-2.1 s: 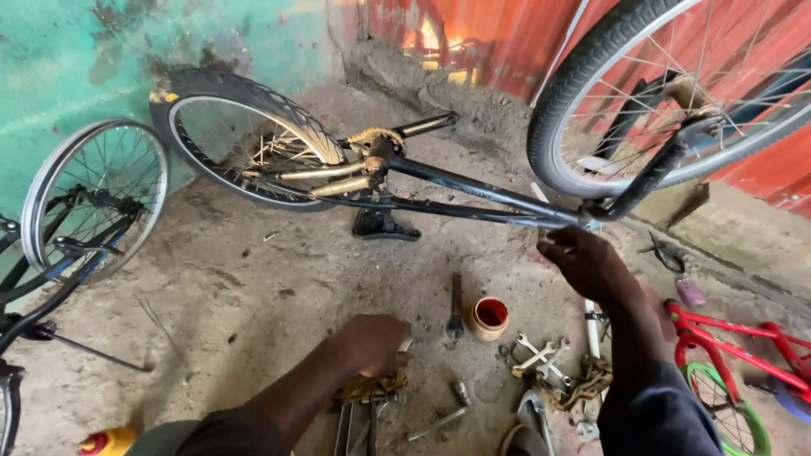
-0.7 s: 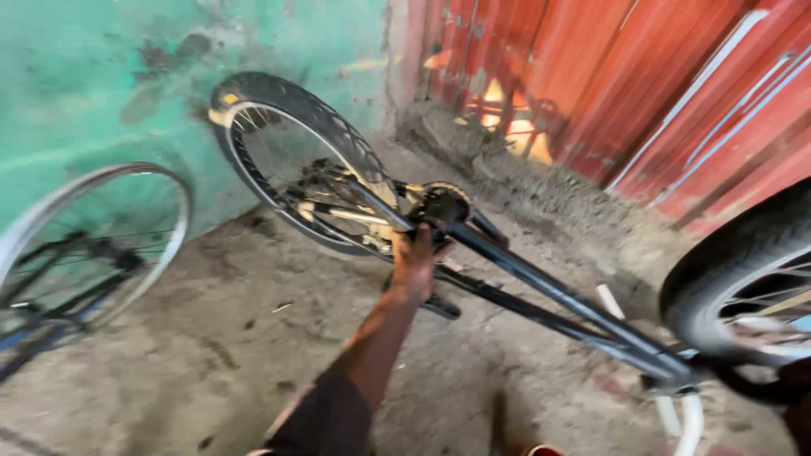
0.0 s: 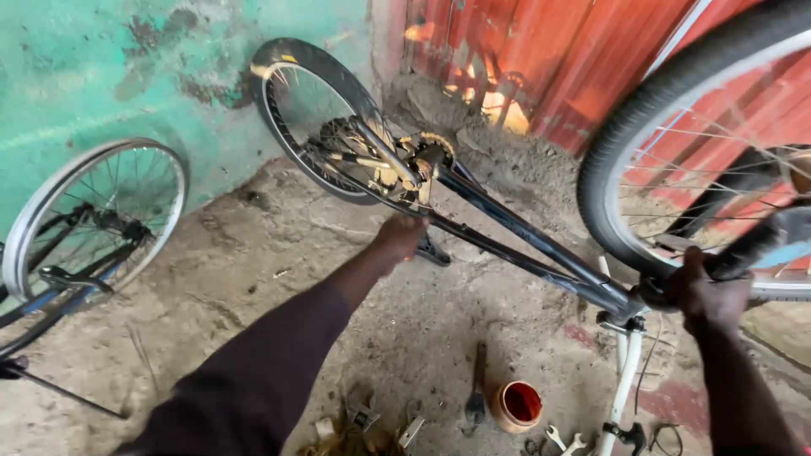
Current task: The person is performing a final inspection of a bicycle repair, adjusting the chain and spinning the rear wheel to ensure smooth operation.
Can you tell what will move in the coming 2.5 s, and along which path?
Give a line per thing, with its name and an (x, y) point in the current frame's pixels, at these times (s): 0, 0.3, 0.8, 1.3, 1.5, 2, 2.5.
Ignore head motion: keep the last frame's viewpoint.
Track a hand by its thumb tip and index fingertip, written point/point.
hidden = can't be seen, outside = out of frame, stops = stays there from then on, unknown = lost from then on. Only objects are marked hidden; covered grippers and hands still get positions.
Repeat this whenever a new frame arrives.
black bicycle with white handlebars: (532, 238) (552, 261) (573, 253) (552, 282) (539, 278) (513, 335) (470, 335)
left hand: (432, 221)/(424, 232) (470, 311)/(458, 308) (528, 395)/(534, 426) (450, 312)/(437, 323) (439, 306)/(430, 308) (458, 324)/(447, 348) (421, 306)/(433, 335)
right hand: (696, 252)/(703, 267) (699, 269)/(720, 286) (708, 254)/(723, 278) (696, 283)/(701, 296) (681, 296)/(682, 320) (578, 351)/(577, 392) (461, 389)/(475, 437)

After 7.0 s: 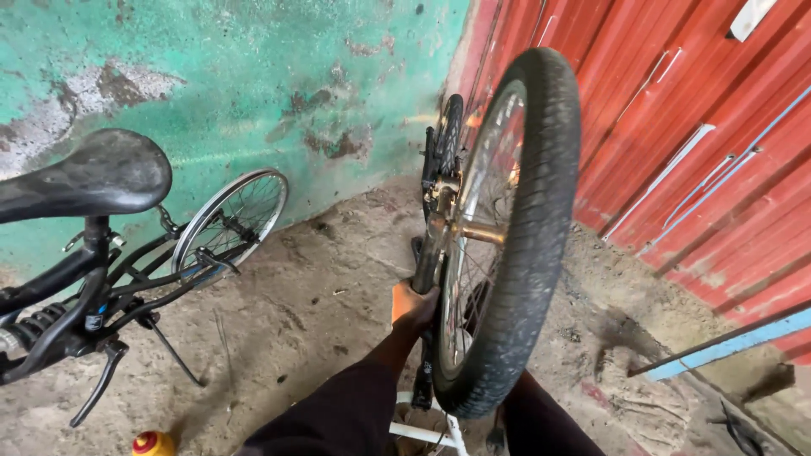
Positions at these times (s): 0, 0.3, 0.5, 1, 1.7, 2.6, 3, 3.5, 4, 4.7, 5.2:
black bicycle with white handlebars: (459, 247) (458, 247) (470, 257) (462, 265) (471, 278) (476, 274) (486, 278) (484, 290) (473, 278) (478, 266) (476, 269)
left hand: (440, 288)/(432, 292) (441, 292)/(437, 300) (451, 294)/(446, 305) (443, 306)/(427, 310) (440, 354)/(438, 380) (454, 354)/(473, 365) (465, 354)/(482, 371) (447, 362)/(457, 385) (463, 348)/(468, 362) (460, 271)/(474, 224) (473, 259)/(473, 224)

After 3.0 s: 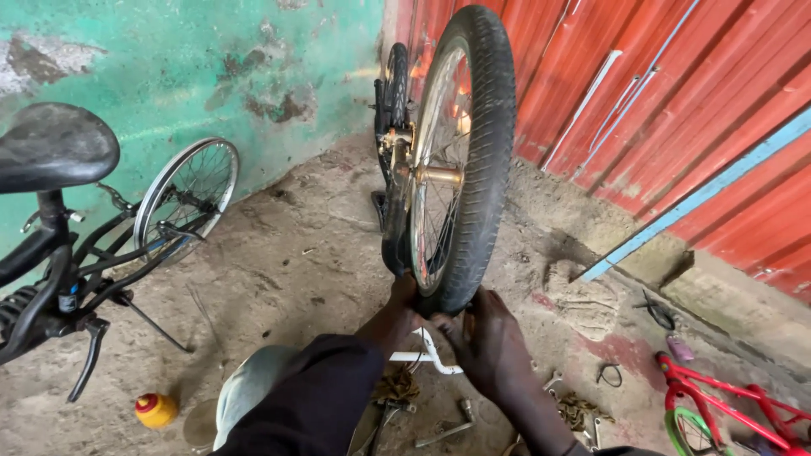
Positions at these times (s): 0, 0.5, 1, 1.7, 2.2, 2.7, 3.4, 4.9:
left hand: (417, 272)/(433, 284) (401, 278)/(411, 295) (411, 261)/(416, 272) (398, 197)/(404, 155) (406, 183)/(403, 154) (392, 184)/(398, 151) (393, 245)/(405, 252) (423, 282)/(437, 280)
right hand: (431, 312)/(455, 296) (428, 303)/(458, 286) (416, 314)/(446, 309) (416, 314)/(444, 318) (416, 319)/(437, 311) (426, 299)/(444, 293) (445, 272)/(432, 267) (458, 290)/(442, 284)

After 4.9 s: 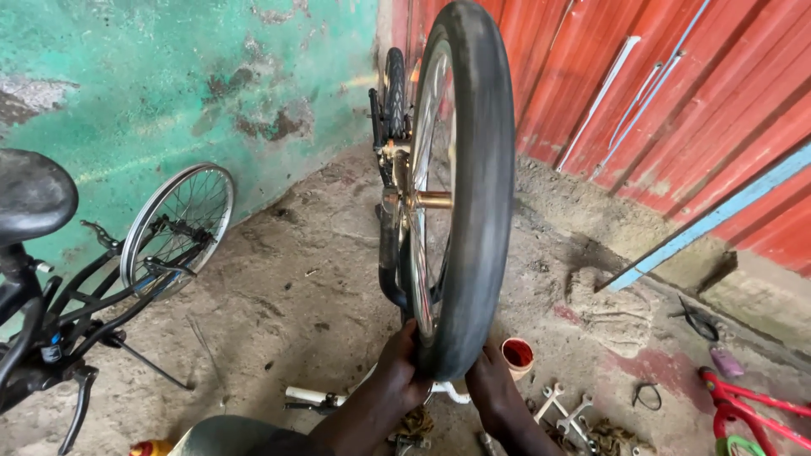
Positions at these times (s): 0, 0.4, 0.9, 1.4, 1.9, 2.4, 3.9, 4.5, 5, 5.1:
black bicycle with white handlebars: (418, 222) (417, 219) (416, 216) (415, 206) (412, 216) (407, 217) (414, 225) (402, 221) (406, 218) (407, 217)
left hand: (426, 318)/(442, 315) (421, 310)/(437, 312) (420, 294)/(417, 303) (381, 274)/(408, 285) (386, 272)/(396, 281) (420, 364)/(424, 290) (422, 343)/(462, 312) (435, 336)/(443, 326) (409, 262)/(404, 257) (407, 257)/(403, 269)
right hand: (464, 335)/(447, 324) (457, 334)/(437, 349) (466, 321)/(445, 328) (548, 306)/(473, 302) (478, 374)/(470, 306) (439, 378)/(457, 327) (413, 380)/(470, 340) (432, 335)/(467, 348) (408, 372)/(428, 358) (404, 371)/(424, 338)

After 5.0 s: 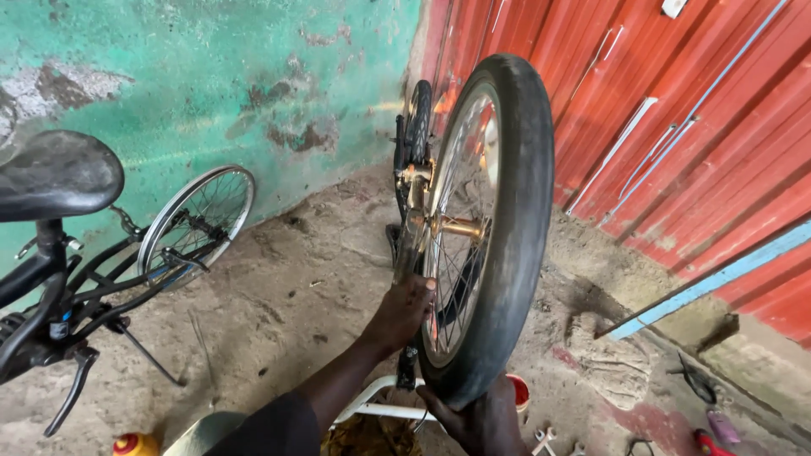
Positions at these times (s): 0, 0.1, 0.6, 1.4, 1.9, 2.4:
left hand: (435, 283)/(429, 278) (435, 278)/(428, 289) (432, 293)/(454, 321) (443, 350)/(460, 277) (440, 330)/(458, 262) (431, 258)/(430, 216)
right hand: (424, 390)/(445, 379) (418, 389)/(441, 359) (462, 413)/(473, 371) (462, 411)/(490, 358) (450, 398)/(488, 342) (473, 386)/(486, 361)

